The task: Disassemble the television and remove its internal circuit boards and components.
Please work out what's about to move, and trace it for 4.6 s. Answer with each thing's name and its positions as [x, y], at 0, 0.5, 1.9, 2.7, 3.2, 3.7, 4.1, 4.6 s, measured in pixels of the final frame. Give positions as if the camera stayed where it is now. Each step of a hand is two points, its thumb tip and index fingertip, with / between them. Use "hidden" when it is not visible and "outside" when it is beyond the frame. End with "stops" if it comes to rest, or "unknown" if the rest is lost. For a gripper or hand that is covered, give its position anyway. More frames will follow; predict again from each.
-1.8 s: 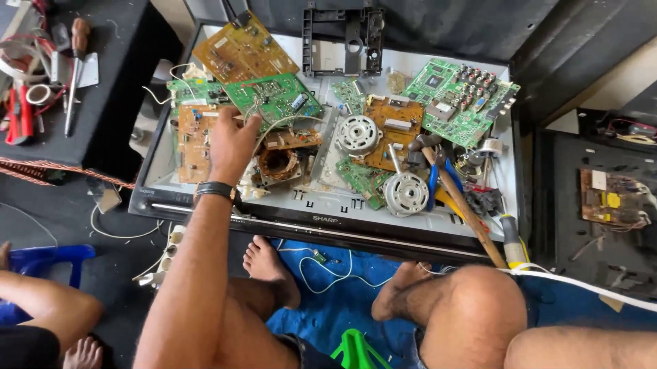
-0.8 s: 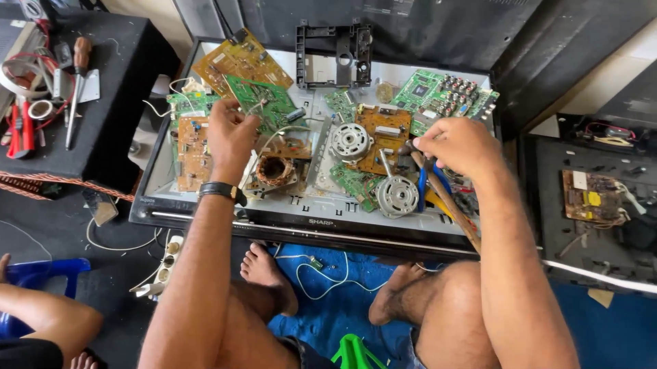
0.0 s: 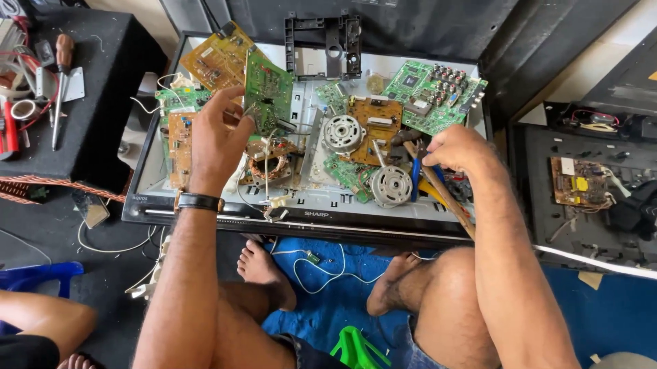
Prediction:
cream power supply board with green underside: [268, 92] [258, 95] [312, 126] [344, 67] [293, 107] [269, 117] [304, 126] [314, 126]
blue-handled cutting pliers: [424, 171] [479, 102] [439, 145] stops
left hand: [244, 116]/[244, 88] [234, 116]/[227, 90] [297, 157]/[314, 132] [273, 114]/[272, 105] [289, 105]/[286, 102] [229, 100]/[296, 92] [292, 114]/[323, 100] [316, 127]/[327, 87]
right hand: [421, 162]/[427, 154] [478, 86]/[491, 89] [341, 117]/[328, 142] [382, 111]/[371, 100] [312, 172]/[311, 164] [332, 133]/[326, 124] [341, 119]/[340, 114] [347, 112]/[344, 112]

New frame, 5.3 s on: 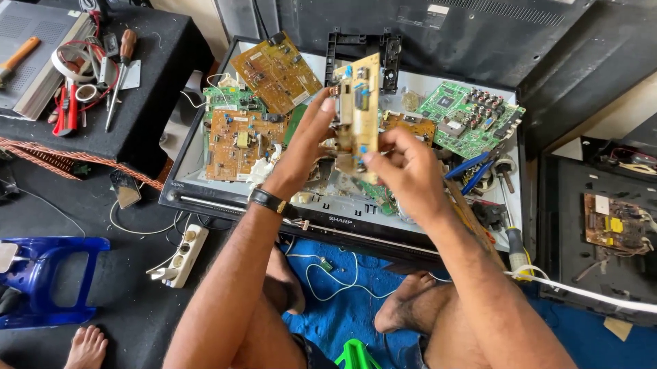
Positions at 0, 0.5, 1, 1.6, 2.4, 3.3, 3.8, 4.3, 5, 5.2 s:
cream power supply board with green underside: [358, 118] [417, 130] [423, 127] [418, 147] [446, 141] stops
small green and orange circuit board with white cable: hidden [319, 145] [311, 135] [309, 116] [358, 117] [453, 111] [422, 121] [380, 146] [379, 186] [379, 186]
cream plastic part with long white cord: [308, 176] [308, 176] [308, 176] [308, 176] [308, 176] [308, 176] [308, 176] [264, 179] [256, 212] [209, 218]
left hand: [334, 103]/[327, 92] [327, 139]/[313, 120] [313, 152]/[307, 129] [303, 102]/[317, 107] [338, 117]/[338, 109] [325, 138]/[334, 121] [309, 124]/[319, 113] [251, 107]/[269, 140] [225, 148]/[244, 177] [162, 145]/[192, 184]
right hand: [367, 161]/[369, 151] [446, 118]/[447, 119] [445, 124]/[450, 124] [431, 119]/[432, 104] [382, 138]/[372, 130] [429, 123]/[428, 122] [398, 142]/[399, 133] [395, 156]/[405, 130] [395, 145]/[401, 83] [479, 102]/[466, 85]

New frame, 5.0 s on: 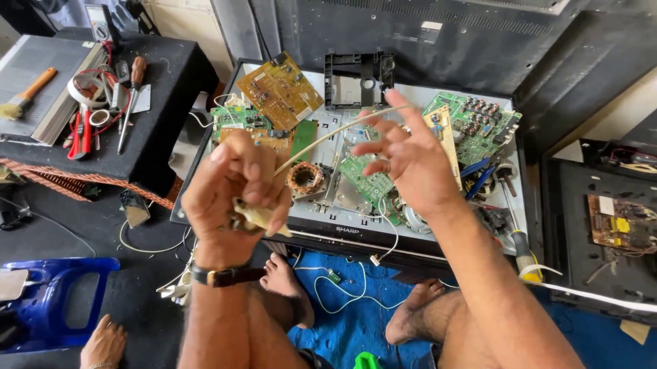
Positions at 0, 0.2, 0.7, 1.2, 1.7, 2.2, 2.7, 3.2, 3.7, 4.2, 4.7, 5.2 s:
cream plastic part with long white cord: [259, 215] [215, 221] [238, 216] [314, 209] [332, 207] [328, 208] [332, 211] hidden hidden hidden [338, 207] [333, 209]
left hand: [228, 154]/[246, 180] [171, 154]/[199, 189] [224, 146]/[243, 164] [331, 152]/[339, 148] [363, 157]/[368, 145] [360, 161]/[367, 145] [371, 173]/[370, 155] [371, 168]/[367, 150] [369, 169]/[371, 147] [374, 171]/[376, 142] [364, 158]/[369, 146] [358, 151]/[366, 153]
right hand: [387, 148]/[390, 92] [464, 106]/[451, 91] [461, 117]/[449, 103] [402, 146]/[382, 141] [363, 176]/[356, 187] [378, 170]/[367, 167] [377, 165]/[369, 168] [379, 159]/[374, 159] [388, 154]/[381, 156] [388, 152]/[380, 155] [379, 160]/[370, 163] [381, 166]/[373, 171]

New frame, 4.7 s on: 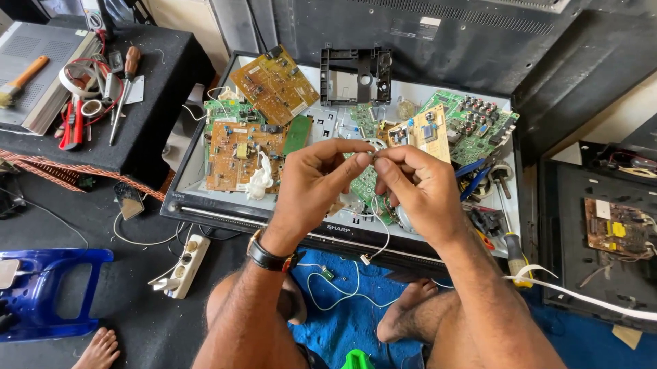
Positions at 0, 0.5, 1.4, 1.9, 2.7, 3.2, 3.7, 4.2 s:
left hand: [364, 157]/[369, 144] [358, 149]/[367, 152] [369, 159]/[375, 149] [354, 147]/[357, 144] [365, 156]/[367, 159] [363, 153]/[365, 159] [348, 143]/[353, 148] [345, 139]/[351, 140]
right hand: [380, 159]/[370, 161] [381, 165]/[373, 170] [394, 156]/[382, 175] [390, 172]/[381, 162] [386, 168]/[382, 166] [385, 164]/[380, 159] [366, 175]/[350, 157] [359, 179]/[351, 179]

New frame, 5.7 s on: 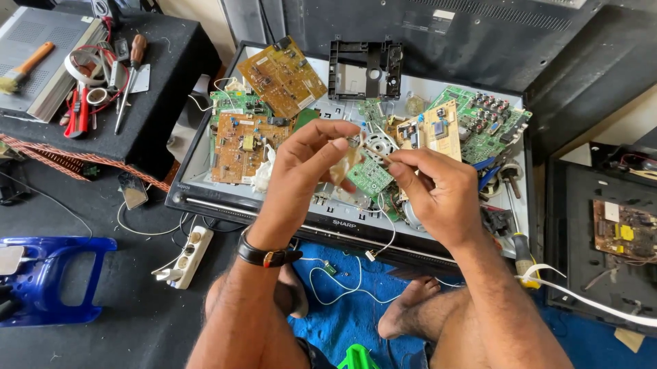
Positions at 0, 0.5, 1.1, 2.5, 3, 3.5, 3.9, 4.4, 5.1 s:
cream plastic part with long white cord: [346, 162] [340, 156] [339, 158] [302, 148] [419, 107] [553, 59] [412, 95] stops
crumpled white tissue: [264, 172] [264, 172] [264, 172] [264, 172] [264, 172] [264, 172] [264, 172] [264, 169] [293, 141]
left hand: [346, 140]/[357, 128] [322, 128]/[330, 134] [327, 127]/[334, 135] [270, 115]/[276, 121] [351, 148]/[351, 141] [332, 141]/[327, 128] [267, 119]/[261, 113] [276, 143]/[260, 148] [278, 126]/[280, 116]
right hand: [391, 159]/[385, 161] [390, 156]/[384, 161] [389, 158]/[383, 162] [402, 150]/[400, 154] [623, 102]/[603, 92] [636, 106]/[628, 89] [482, 146]/[509, 125] [431, 149]/[445, 125] [416, 150]/[423, 123]

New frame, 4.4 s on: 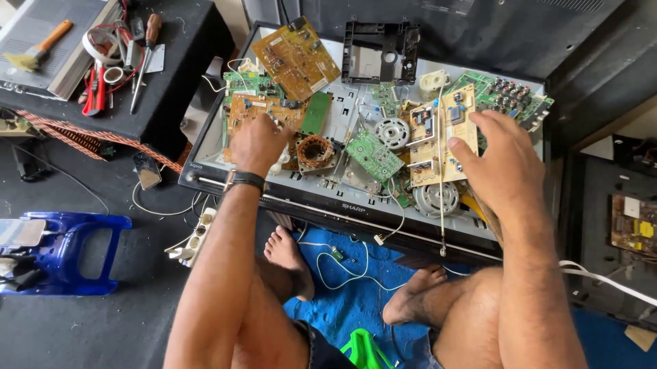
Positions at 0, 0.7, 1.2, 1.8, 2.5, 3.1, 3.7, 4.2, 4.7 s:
crumpled white tissue: [281, 156] [312, 128] [381, 155] [389, 155] [437, 118] [441, 124] [442, 123] [430, 123] [444, 120]
narrow green circuit board: [315, 113] [315, 113] [315, 113] [320, 112] [383, 103] [403, 140] [411, 159] [377, 185] [377, 185]
brown circuit board with yellow transformer: [257, 118] [257, 118] [257, 118] [257, 118] [257, 118] [266, 133] [271, 99] [341, 109] [385, 121]
left hand: [293, 130]/[277, 134] [298, 112]/[300, 102] [361, 107]/[365, 107] [301, 123]/[317, 115] [323, 104]/[335, 99] [258, 128]/[234, 125] [250, 94]/[245, 87] [305, 97]/[304, 91] [359, 118]/[345, 113]
right hand: [455, 140]/[470, 115] [440, 140]/[450, 112] [387, 164]/[385, 146] [397, 168]/[394, 142] [432, 135]/[421, 138] [429, 141]/[429, 156] [434, 134]/[444, 146] [419, 137]/[405, 137] [431, 122]/[433, 146]

